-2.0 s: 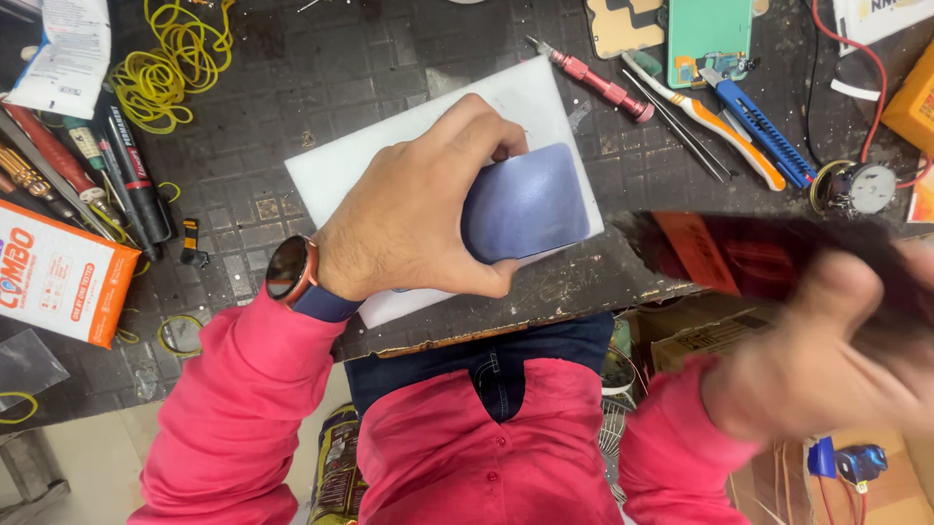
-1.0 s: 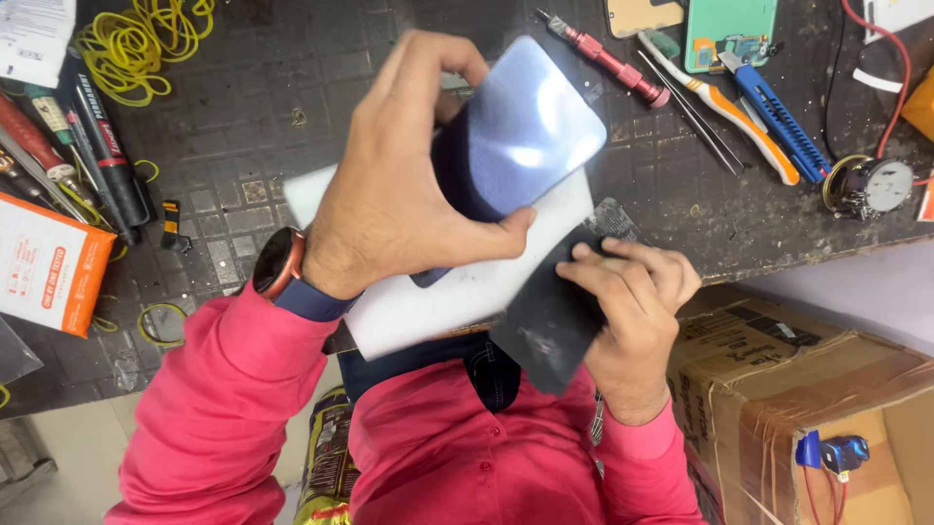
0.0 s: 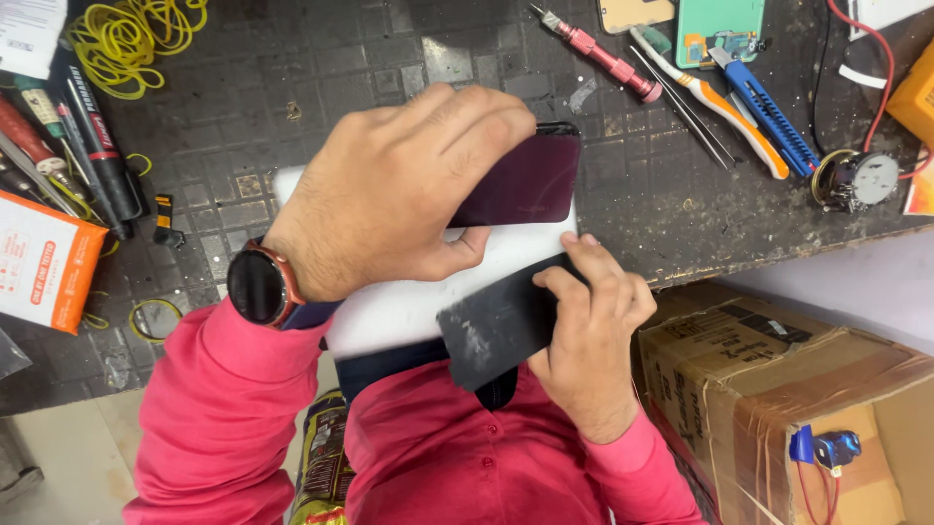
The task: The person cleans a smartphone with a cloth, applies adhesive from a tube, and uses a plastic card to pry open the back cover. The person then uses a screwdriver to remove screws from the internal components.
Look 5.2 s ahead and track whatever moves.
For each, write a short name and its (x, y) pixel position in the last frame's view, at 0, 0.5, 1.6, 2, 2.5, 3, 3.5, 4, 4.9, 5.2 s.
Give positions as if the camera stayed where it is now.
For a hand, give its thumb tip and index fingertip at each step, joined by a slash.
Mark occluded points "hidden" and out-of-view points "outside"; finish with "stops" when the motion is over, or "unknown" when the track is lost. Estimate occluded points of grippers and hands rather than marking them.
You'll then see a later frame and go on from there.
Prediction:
dark purple smartphone: (474, 182) (496, 199) (523, 211) (515, 201) (439, 159) (472, 178) (457, 179) (442, 179) (449, 175) (452, 177)
black and orange plastic card: (522, 314) (570, 306) (738, 126) (747, 129) (656, 241) (678, 283) (661, 268) (674, 287) (673, 278) (682, 242)
white foam pad: (438, 241) (464, 215) (490, 225) stops
left hand: (472, 228)/(522, 121) (488, 235)/(543, 163) (512, 206)/(567, 142) (475, 215)/(461, 131) (396, 76)/(409, 16) (457, 81)/(503, 70) (418, 85)/(512, 82) (342, 43)/(505, 49) (352, 54)/(464, 52) (358, 41)/(469, 54)
right hand: (530, 311)/(545, 272) (579, 292)/(578, 265) (587, 194)/(632, 150) (623, 187)/(691, 150) (528, 245)/(533, 230) (586, 258)/(548, 222) (568, 252)/(567, 218) (540, 273)/(538, 242) (566, 252)/(580, 217) (530, 244)/(541, 228)

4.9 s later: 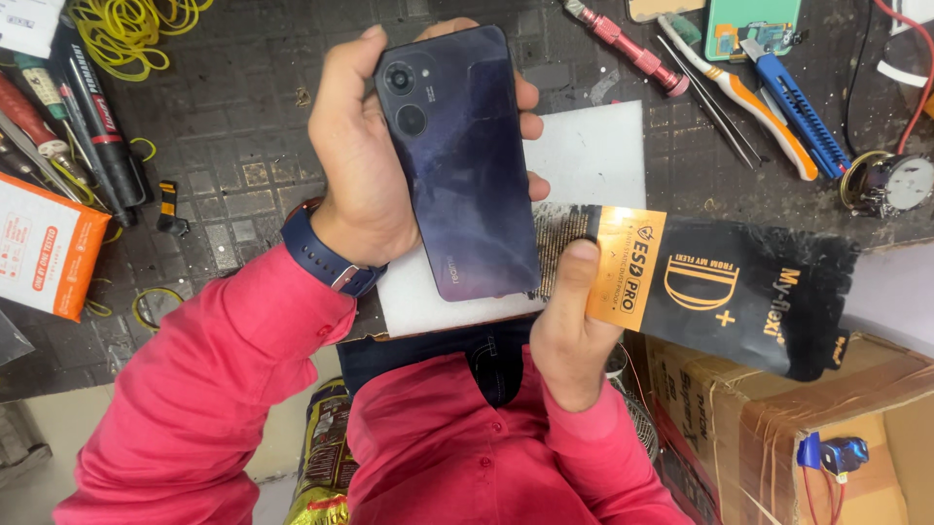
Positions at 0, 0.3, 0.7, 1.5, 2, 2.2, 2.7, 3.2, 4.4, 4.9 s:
dark purple smartphone: (461, 165) (465, 167) (476, 178) (490, 199) (488, 210) (484, 208) (485, 207) (487, 212) (483, 214) (478, 216)
black and orange plastic card: (693, 283) (706, 245) (719, 205) (727, 203) (746, 208) (749, 147) (739, 166) (758, 130) (768, 40) (762, 40)
left hand: (364, 31)/(484, 33) (370, 17)/(489, 35) (397, 23)/(516, 48) (452, 53)/(549, 99) (469, 59)/(549, 122) (460, 64)/(540, 113) (462, 64)/(547, 112) (473, 68)/(551, 132) (466, 64)/(559, 131) (456, 59)/(553, 128)
right hand: (580, 250)/(597, 214) (543, 240)/(555, 224) (554, 233)/(575, 185) (567, 216)/(575, 208) (576, 196)/(575, 179) (582, 184)/(587, 171) (582, 175)/(586, 171) (601, 138)/(619, 122) (591, 138)/(646, 93) (587, 133)/(643, 71)

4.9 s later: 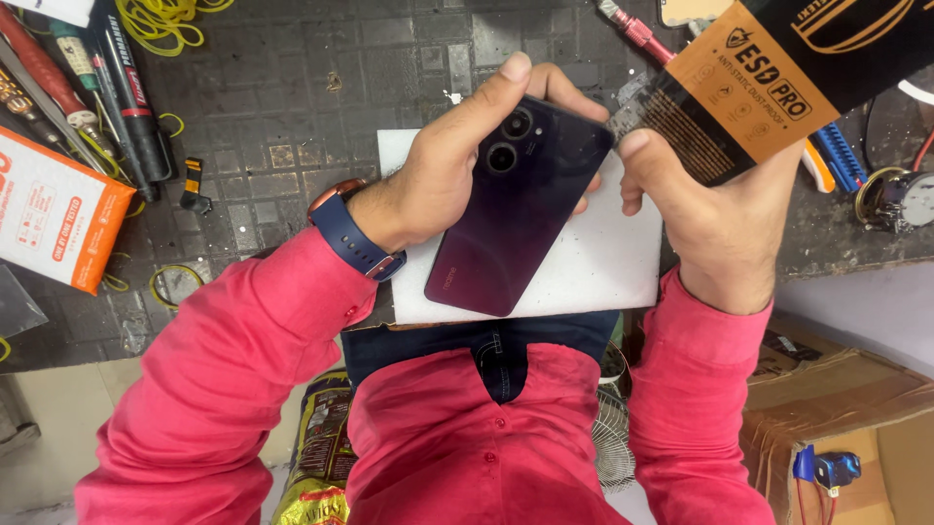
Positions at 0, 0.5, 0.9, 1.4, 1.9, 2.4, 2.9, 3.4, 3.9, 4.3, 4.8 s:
dark purple smartphone: (515, 207) (516, 211) (519, 234) (519, 219) (520, 217) (520, 217) (519, 215) (521, 217) (518, 220) (513, 220) (511, 215)
black and orange plastic card: (817, 44) (809, 43) (756, 25) (808, 62) (801, 67) (805, 64) (801, 65) (798, 72) (797, 84) (791, 89) (799, 108)
left hand: (509, 47)/(595, 123) (518, 63)/(588, 142) (555, 102)/(618, 158) (542, 76)/(596, 164) (540, 71)/(592, 159) (540, 70)/(592, 159) (540, 68)/(591, 158) (535, 65)/(593, 163) (533, 72)/(581, 165) (543, 77)/(586, 176) (525, 58)/(579, 167)
right hand: (629, 130)/(689, 70) (631, 132)/(696, 71) (595, 138)/(647, 58) (653, 157)/(698, 103) (660, 166)/(686, 121) (665, 165)/(681, 126) (662, 168)/(679, 129) (645, 162)/(671, 130) (634, 158)/(642, 163) (622, 162)/(629, 167) (639, 172)/(633, 176)

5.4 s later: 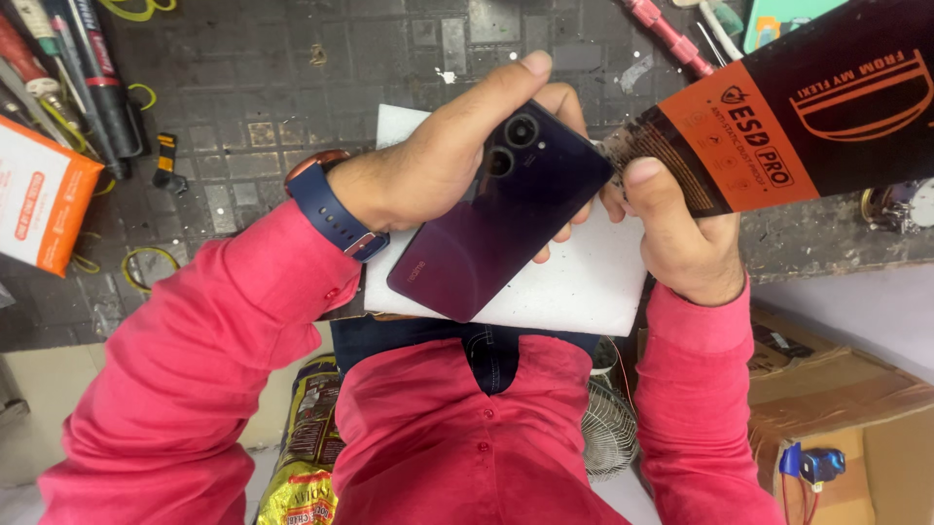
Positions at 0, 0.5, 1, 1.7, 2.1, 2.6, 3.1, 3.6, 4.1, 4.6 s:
dark purple smartphone: (501, 211) (502, 219) (502, 220) (509, 230) (508, 226) (506, 229) (506, 234) (511, 240) stops
black and orange plastic card: (810, 114) (803, 118) (804, 114) (808, 99) (798, 92) (800, 92) (794, 87) (794, 74) (792, 83) (761, 83)
left hand: (533, 49)/(571, 172) (535, 57)/(564, 173) (537, 57)/(565, 172) (554, 63)/(598, 184) (544, 62)/(581, 180) (549, 62)/(581, 176) (560, 74)/(590, 189) (577, 89)/(606, 218) (549, 69)/(592, 182) (508, 92)/(616, 151)
right hand: (642, 163)/(630, 175) (633, 163)/(613, 169) (630, 158)/(615, 176) (626, 156)/(619, 149) (637, 168)/(627, 168) (636, 165)/(623, 171) (628, 161)/(620, 172) (617, 152)/(617, 141) (620, 155)/(618, 166) (590, 149)/(590, 124)

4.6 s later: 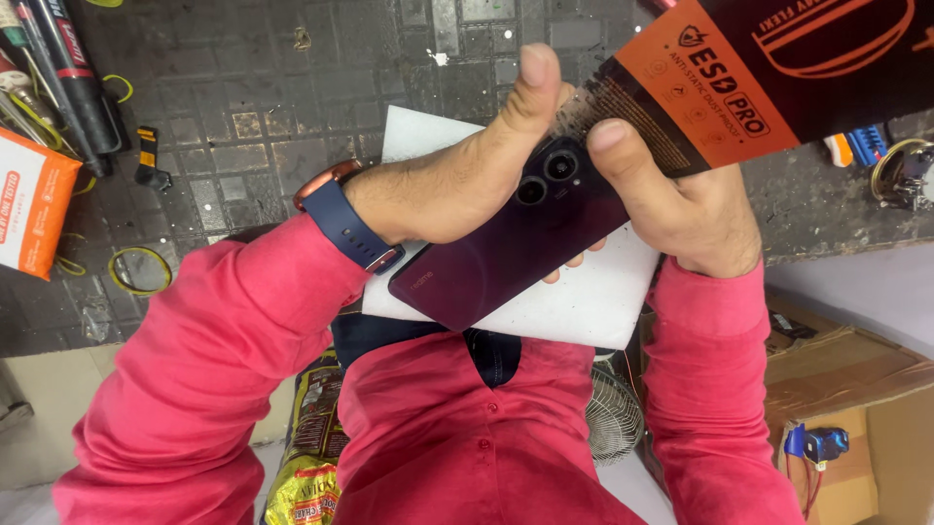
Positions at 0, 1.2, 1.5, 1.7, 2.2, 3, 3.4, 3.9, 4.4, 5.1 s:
dark purple smartphone: (514, 233) (526, 199) (526, 199) (527, 193) (533, 177) (522, 170) (516, 164) (511, 151) (487, 127) (497, 101)
black and orange plastic card: (781, 58) (867, 97) (854, 112) (843, 130) (846, 143) (801, 176) (779, 199) (752, 246) (745, 243) (794, 187)
white foam pad: (512, 230) (512, 230) (512, 230) (512, 230) (512, 230) (512, 230) (512, 230) (512, 230) (512, 230) (522, 206)
left hand: (512, 68)/(623, 134) outside/(632, 144) outside/(622, 147) outside/(634, 138) (511, 7)/(629, 85) (470, 2)/(608, 70) (457, 3)/(597, 66) outside/(580, 43) outside/(502, 18) outside/(464, 18)
right hand: (597, 132)/(596, 105) (692, 122)/(667, 136) (674, 152)/(646, 132) (652, 144)/(623, 153) (640, 143)/(624, 148) (608, 174)/(606, 198) (598, 198)/(601, 238) (599, 265)/(612, 242) (574, 279)/(573, 270) (620, 214)/(604, 173)

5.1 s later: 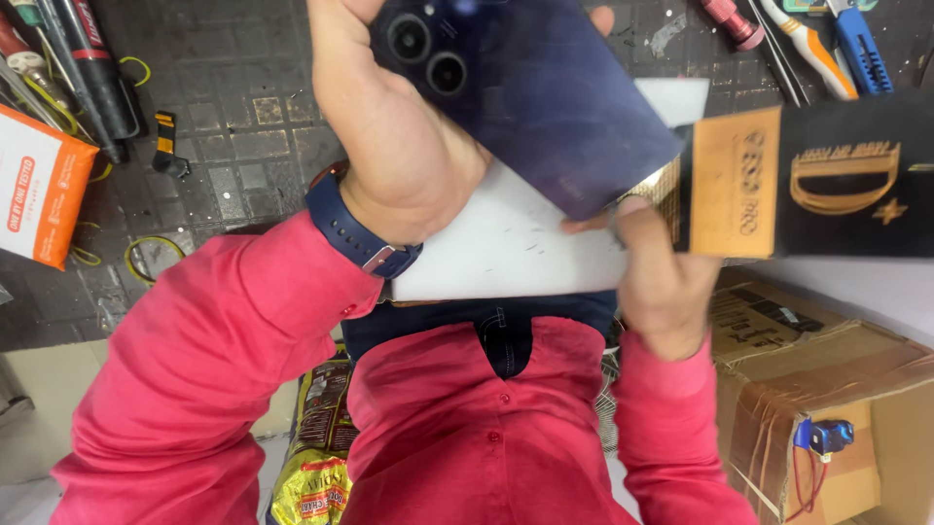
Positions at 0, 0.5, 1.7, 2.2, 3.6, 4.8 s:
dark purple smartphone: (522, 88) (527, 76) (660, 174) (648, 171) (617, 181) (648, 177)
black and orange plastic card: (817, 178) (867, 130) outside outside outside outside
white foam pad: (543, 195) (575, 168) (583, 160) stops
left hand: outside/(492, 1) (335, 7)/outside (612, 224)/(642, 70) (597, 182)/(699, 170) (658, 213)/(682, 192) (635, 207)/(702, 190)
right hand: (638, 206)/(622, 164) (667, 167)/(669, 145) (845, 219)/(804, 196) (835, 241)/(880, 179) (699, 211)/(732, 207) (743, 189)/(753, 195)

